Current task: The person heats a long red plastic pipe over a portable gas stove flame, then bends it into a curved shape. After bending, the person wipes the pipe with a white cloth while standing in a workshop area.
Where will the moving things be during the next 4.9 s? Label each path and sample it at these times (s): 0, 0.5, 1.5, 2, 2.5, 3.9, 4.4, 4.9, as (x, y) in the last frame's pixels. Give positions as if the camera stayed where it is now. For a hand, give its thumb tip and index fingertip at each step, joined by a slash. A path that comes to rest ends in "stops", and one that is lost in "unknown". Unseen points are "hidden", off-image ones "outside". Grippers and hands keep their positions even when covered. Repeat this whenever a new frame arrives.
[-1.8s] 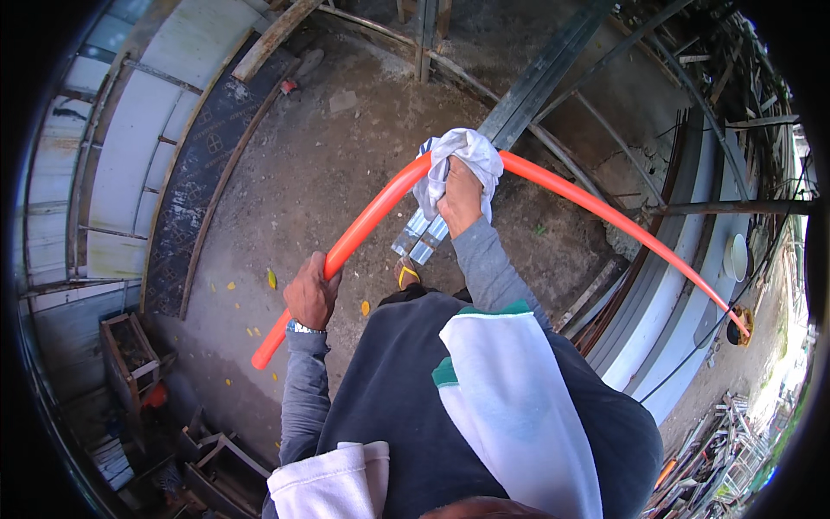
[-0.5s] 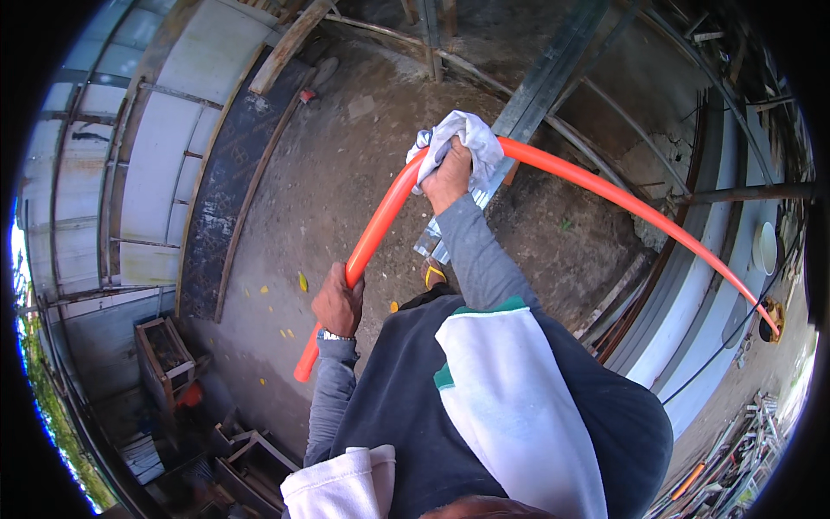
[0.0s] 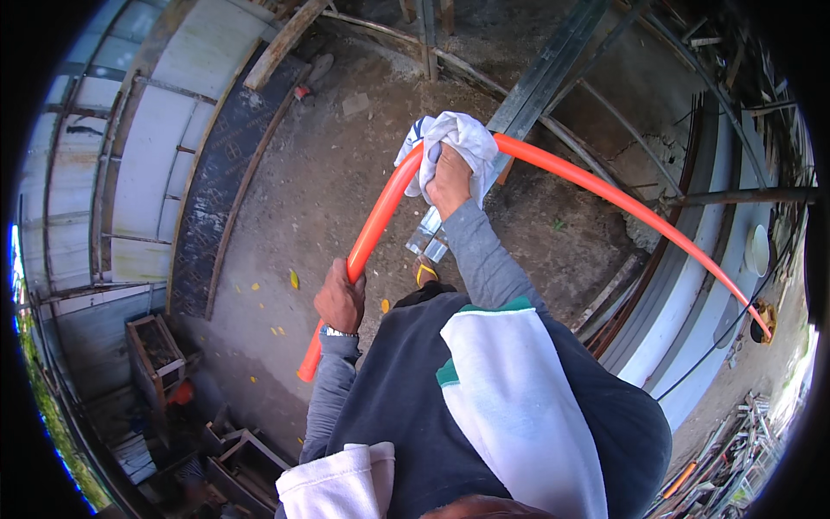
white cloth with blue print: (454, 143) (455, 148) (461, 195) (420, 161) (459, 167) (449, 152) (446, 152) (452, 149)
left hand: (361, 271)/(348, 269) (359, 270)/(345, 270) (349, 268)/(332, 269) (339, 262)/(324, 261) (345, 268)/(331, 267) (359, 270)/(343, 265) (362, 268)/(348, 269) (364, 270)/(350, 266)
right hand: (438, 134)/(442, 135) (438, 142)/(436, 134) (469, 189)/(467, 178) (415, 152)/(413, 153) (420, 150)/(418, 146) (439, 140)/(434, 136) stops

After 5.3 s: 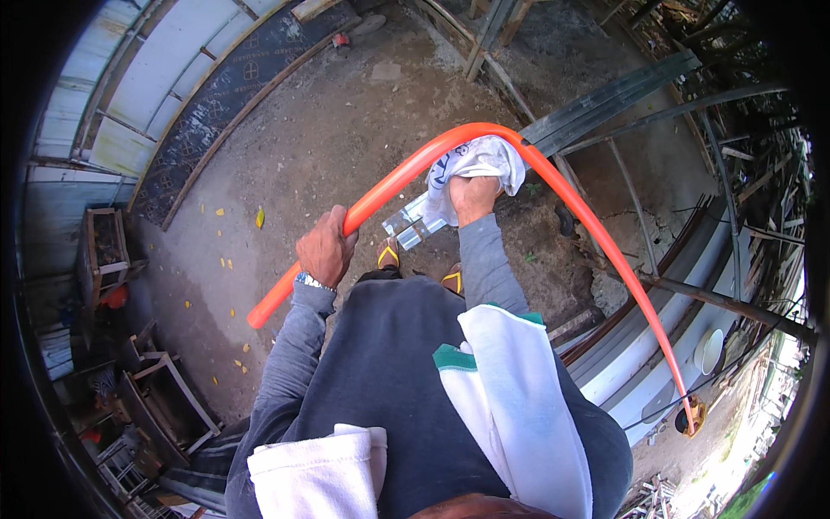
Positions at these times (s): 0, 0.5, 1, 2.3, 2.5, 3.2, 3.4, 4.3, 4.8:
long red plastic pipe: (530, 153) (536, 156) (542, 164) (449, 138) (449, 142) (447, 140) (447, 140) (443, 146) (440, 146)
white cloth with blue print: (477, 161) (485, 147) (490, 147) (517, 137) (492, 159) (477, 175) (489, 169) (495, 169) (479, 176)
right hand: (483, 146)/(480, 136) (500, 129)/(488, 122) (505, 125)/(489, 121) (522, 98)/(521, 84) (519, 131)/(530, 100) (467, 141)/(471, 126) (469, 157)/(466, 128) (455, 129)/(460, 141) (443, 123)/(463, 142)

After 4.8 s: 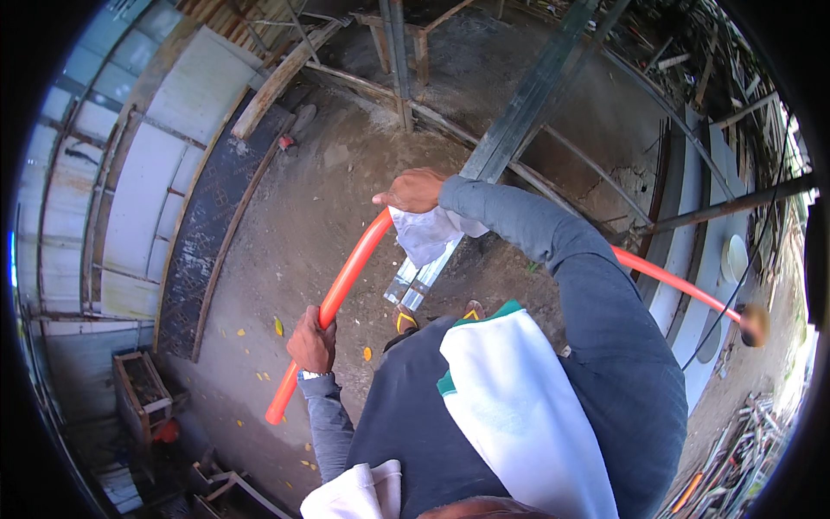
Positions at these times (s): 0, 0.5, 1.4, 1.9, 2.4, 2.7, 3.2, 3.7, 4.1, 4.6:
left hand: (332, 316)/(319, 316) (329, 318)/(314, 318) (335, 322)/(320, 322) (338, 323)/(325, 323) (343, 325)/(331, 326) stops
right hand: (376, 201)/(405, 206) (372, 205)/(394, 209) (372, 208)/(400, 214) (373, 207)/(402, 214) (375, 204)/(400, 209) (375, 204)/(401, 209) (371, 210)/(395, 213) (373, 209)/(395, 213) (397, 188)/(425, 201) (390, 182)/(408, 200)

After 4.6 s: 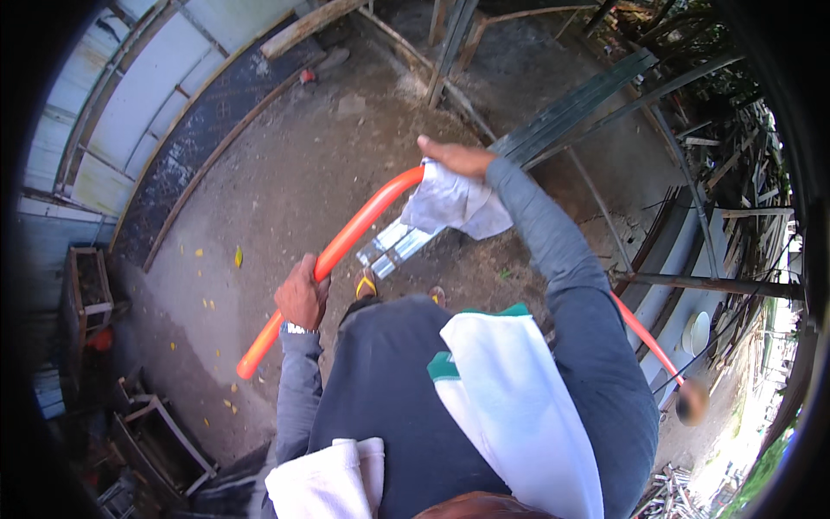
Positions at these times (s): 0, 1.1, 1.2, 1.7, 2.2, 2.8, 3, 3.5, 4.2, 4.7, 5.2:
long red plastic pipe: (412, 176) (377, 209) (378, 209) (383, 206) (383, 205) (488, 180) (490, 189) stops
white cloth with blue print: (454, 204) (419, 215) (419, 216) (422, 204) (421, 210) (535, 232) (545, 254) (538, 253) (538, 253) (538, 253) (519, 255)
left hand: (326, 273)/(314, 269) (332, 270)/(319, 270) (331, 273)/(319, 270) (331, 273)/(319, 271) (332, 273)/(319, 271) (339, 271)/(325, 269) (333, 270)/(319, 267) (336, 270)/(317, 266) (339, 268)/(328, 264) (343, 270)/(332, 266) (350, 279)/(338, 274)
right hand: (420, 141)/(426, 166) (385, 170)/(417, 182) (385, 169)/(418, 182) (396, 166)/(419, 177) (405, 162)/(429, 171) (553, 193)/(561, 200) (557, 209)/(568, 212) (453, 182)/(436, 182) (435, 163)/(426, 172) (422, 172)/(418, 177) (547, 248)/(559, 227)

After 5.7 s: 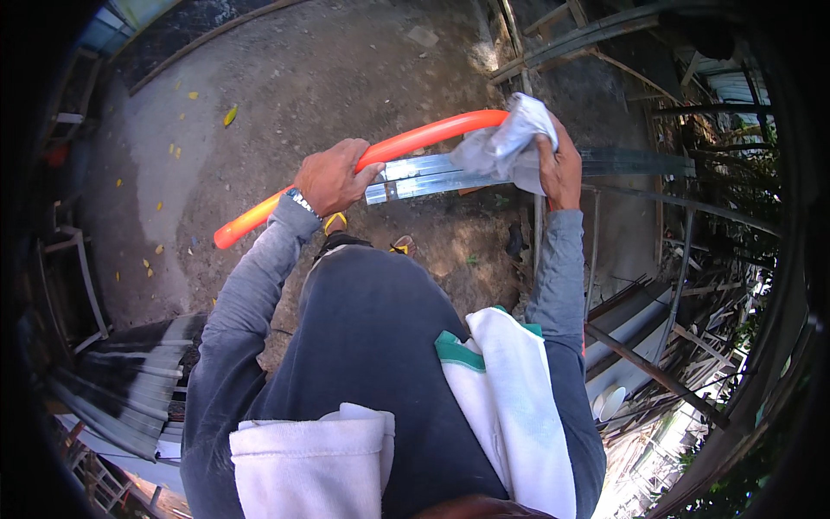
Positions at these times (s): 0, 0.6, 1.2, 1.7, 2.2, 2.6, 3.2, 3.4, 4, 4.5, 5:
long red plastic pipe: (488, 118) (469, 119) (469, 121) (482, 121) (479, 126) stops
white cloth with blue print: (511, 144) (491, 157) (505, 150) (506, 161) (500, 165) (498, 165) stops
left hand: (379, 168)/(366, 154) (381, 167)/(366, 152) (380, 168)/(365, 154) (375, 172)/(362, 158) (374, 175)/(359, 164) (369, 171)/(357, 159) (367, 173)/(355, 160) stops
right hand: (530, 141)/(547, 115) (488, 134)/(494, 112) (494, 117)/(500, 114) (508, 99)/(504, 127) (498, 103)/(498, 129) (493, 102)/(494, 129) (491, 105)/(490, 125) (488, 104)/(487, 123) (505, 108)/(505, 137) (493, 104)/(495, 133) (494, 103)/(495, 130)

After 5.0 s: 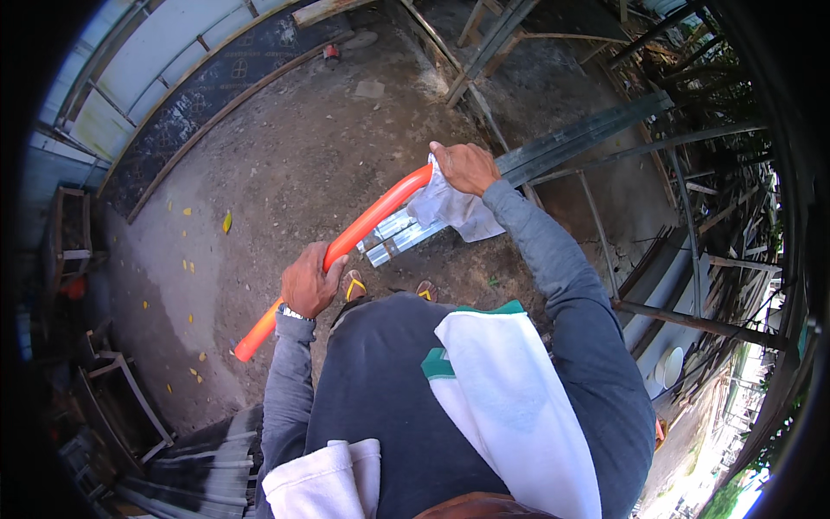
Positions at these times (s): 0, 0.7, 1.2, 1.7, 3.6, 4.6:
long red plastic pipe: (421, 176) (420, 178) (421, 177) (419, 178) (499, 197) (418, 177)
white cloth with blue print: (454, 208) (450, 210) (452, 206) (451, 208) (520, 267) (453, 221)
right hand: (432, 147)/(448, 168) (430, 149)/(447, 171) (433, 150)/(444, 166) (436, 149)/(448, 168) (505, 233)/(521, 214) (424, 195)/(426, 170)

